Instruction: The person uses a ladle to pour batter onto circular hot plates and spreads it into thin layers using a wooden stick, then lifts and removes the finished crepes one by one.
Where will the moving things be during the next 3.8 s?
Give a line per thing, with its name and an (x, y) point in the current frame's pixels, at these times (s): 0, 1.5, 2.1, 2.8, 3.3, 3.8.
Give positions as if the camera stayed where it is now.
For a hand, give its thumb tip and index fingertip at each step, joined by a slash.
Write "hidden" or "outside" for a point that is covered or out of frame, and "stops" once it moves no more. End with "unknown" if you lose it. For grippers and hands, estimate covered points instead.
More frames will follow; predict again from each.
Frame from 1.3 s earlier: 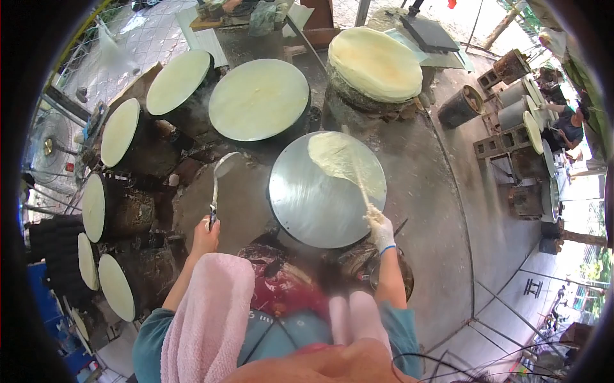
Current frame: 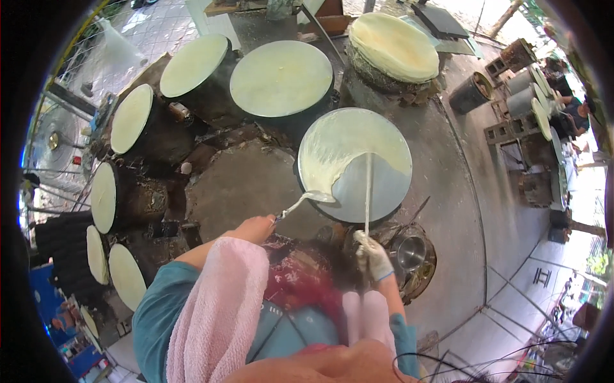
metal ladle: (301, 200) (220, 195) (210, 206) (249, 184) (272, 177) (349, 170)
flat wooden spreading stick: (367, 206) (383, 192) (400, 141) (391, 210) (367, 196) (365, 225)
left hand: (268, 226)/(266, 224) (227, 227)/(225, 235) (220, 243)/(220, 249) (252, 224)/(251, 231) (269, 208)/(265, 214) (346, 183)/(345, 186)
right hand: (363, 240)/(359, 238) (372, 229)/(370, 235) (413, 177)/(420, 171) (379, 237)/(381, 233) (372, 227)/(373, 220) (352, 250)/(356, 244)

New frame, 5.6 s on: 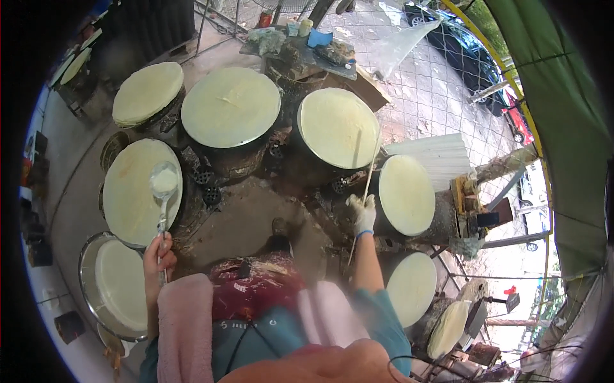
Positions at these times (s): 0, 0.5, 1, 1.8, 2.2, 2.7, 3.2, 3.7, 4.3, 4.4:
metal ladle: (163, 206) (165, 185) (163, 188) (115, 262) (116, 306) (128, 326) (140, 334) (156, 346) (134, 333) (133, 329)
flat wooden spreading stick: (369, 182) (386, 143) (386, 125) (274, 20) (135, 7) (155, 133) (93, 192) (101, 208) (77, 177) (70, 155)
thin round crepe with browned patch: (339, 127) (339, 127) (338, 129) (301, 112) (173, 118) (153, 198) (151, 199) (156, 198) (132, 177) (135, 154)
left hand: (157, 235)/(166, 236) (160, 223)/(172, 215) (161, 224)/(172, 213) (124, 280)/(129, 274) (125, 316)/(128, 310) (141, 337)/(140, 329) (158, 342)/(156, 333) (173, 352)/(170, 343) (148, 342)/(149, 335) (146, 337)/(146, 330)
right hand: (354, 197)/(360, 193) (367, 153)/(376, 149) (374, 138)/(377, 135) (303, 73)/(306, 57) (164, 77)/(162, 56) (166, 157)/(162, 149) (114, 166)/(102, 167) (114, 176)/(107, 178) (106, 128)/(93, 129) (110, 104)/(97, 103)

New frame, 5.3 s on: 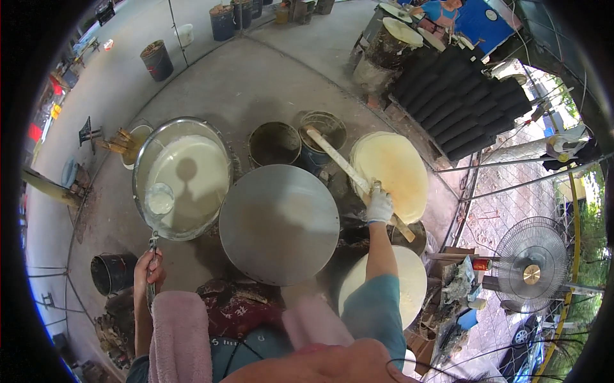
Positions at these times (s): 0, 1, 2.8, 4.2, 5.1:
metal ladle: (155, 228) (201, 212) (275, 210) (203, 175) (178, 202)
flat wooden spreading stick: (353, 174) (226, 267) (302, 275) (300, 237) (280, 229)
left hand: (149, 250)/(157, 253) (187, 217)/(186, 217) (265, 212)/(260, 222) (190, 205)/(187, 210) (178, 232)/(176, 239)
right hand: (373, 195)/(378, 184) (211, 308)/(227, 305) (269, 310)/(283, 304) (288, 270)/(290, 266) (302, 265)/(300, 257)

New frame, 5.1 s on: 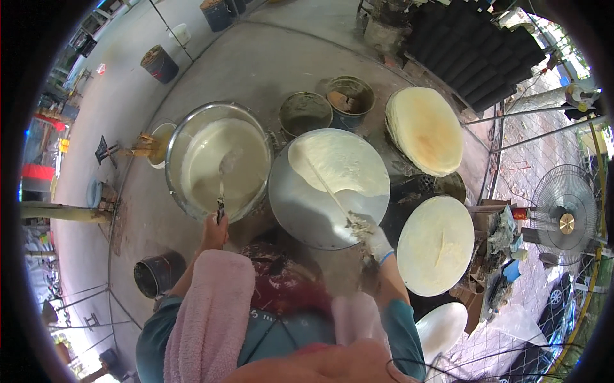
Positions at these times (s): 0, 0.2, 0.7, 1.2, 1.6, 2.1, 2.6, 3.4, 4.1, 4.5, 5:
metal ladle: (223, 184) (225, 183) (241, 181) (254, 201) (250, 212) (184, 177) (206, 196) (215, 213) (293, 195) (338, 192) (307, 196)
flat wooden spreading stick: (331, 193) (351, 182) (333, 194) (329, 209) (319, 211) (331, 209) (336, 215) (378, 218) (373, 229) (343, 241) (330, 218)
left hand: (227, 214)/(226, 221) (228, 213)/(226, 221) (239, 202)/(235, 203) (244, 223)/(240, 218) (234, 229)/(232, 228) (182, 210)/(180, 214) (203, 230)/(202, 235) (214, 250)/(212, 255) (289, 213)/(282, 219) (330, 204)/(326, 208) (301, 202)/(297, 205)
right hand: (358, 226)/(355, 218) (366, 218)/(363, 209) (369, 220)/(362, 211) (359, 234)/(355, 225) (307, 245)/(303, 240) (305, 233)/(303, 236) (323, 246)/(323, 248) (376, 227)/(389, 219) (361, 259)/(358, 256) (326, 267)/(329, 261) (319, 255)/(319, 250)

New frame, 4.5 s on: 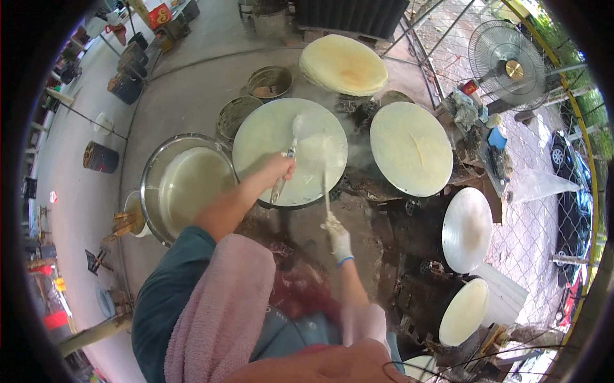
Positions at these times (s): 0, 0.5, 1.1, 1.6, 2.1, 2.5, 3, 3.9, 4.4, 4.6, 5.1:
metal ladle: (293, 148) (267, 161) (451, 203) (479, 232) (481, 179) (451, 174) (440, 180) (437, 182) (425, 213) (423, 234) (437, 177)
flat wooden spreading stick: (326, 191) (301, 176) (434, 256) (466, 255) (473, 258) (476, 248) (465, 234) (453, 230) (452, 243) (454, 258) (448, 222)
left hand: (293, 162)/(291, 167) (264, 169)/(263, 173) (433, 204)/(433, 216) (476, 240)/(470, 241) (465, 192)/(461, 190) (434, 189)/(430, 187) (426, 202)/(422, 205) (426, 200)/(421, 196) (411, 222)/(406, 219) (402, 238)/(398, 235) (417, 197)/(413, 194)
right hand: (326, 222)/(327, 216) (312, 212)/(309, 209) (417, 279)/(419, 274) (448, 273)/(448, 276) (455, 268)/(453, 267) (459, 263)/(458, 261) (458, 257)/(456, 254) (462, 260)/(459, 254) (461, 269)/(457, 263) (448, 285)/(447, 277) (429, 239)/(426, 240)

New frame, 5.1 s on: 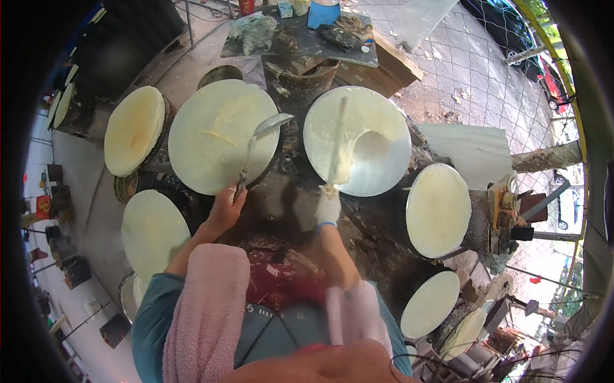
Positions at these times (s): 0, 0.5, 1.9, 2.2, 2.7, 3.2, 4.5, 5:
metal ladle: (253, 146) (254, 163) (286, 174) (306, 174) (346, 133) (337, 156) (404, 171) (355, 200)
flat wooden spreading stick: (337, 150) (366, 165) (399, 179) (398, 176) (371, 170) (376, 179) (447, 243) (489, 200)
left hand: (247, 190)/(243, 191) (251, 204)/(250, 206) (285, 220)/(283, 227) (304, 218)/(303, 222) (340, 155)/(336, 162) (340, 173)/(339, 175) (377, 182)/(385, 191) (338, 222)/(350, 229)
right hand: (328, 187)/(329, 188) (364, 201)/(363, 205) (386, 203)/(385, 196) (390, 204)/(386, 204) (382, 205)/(381, 200) (363, 212)/(363, 208) (433, 262)/(441, 260) (463, 236)/(474, 231)

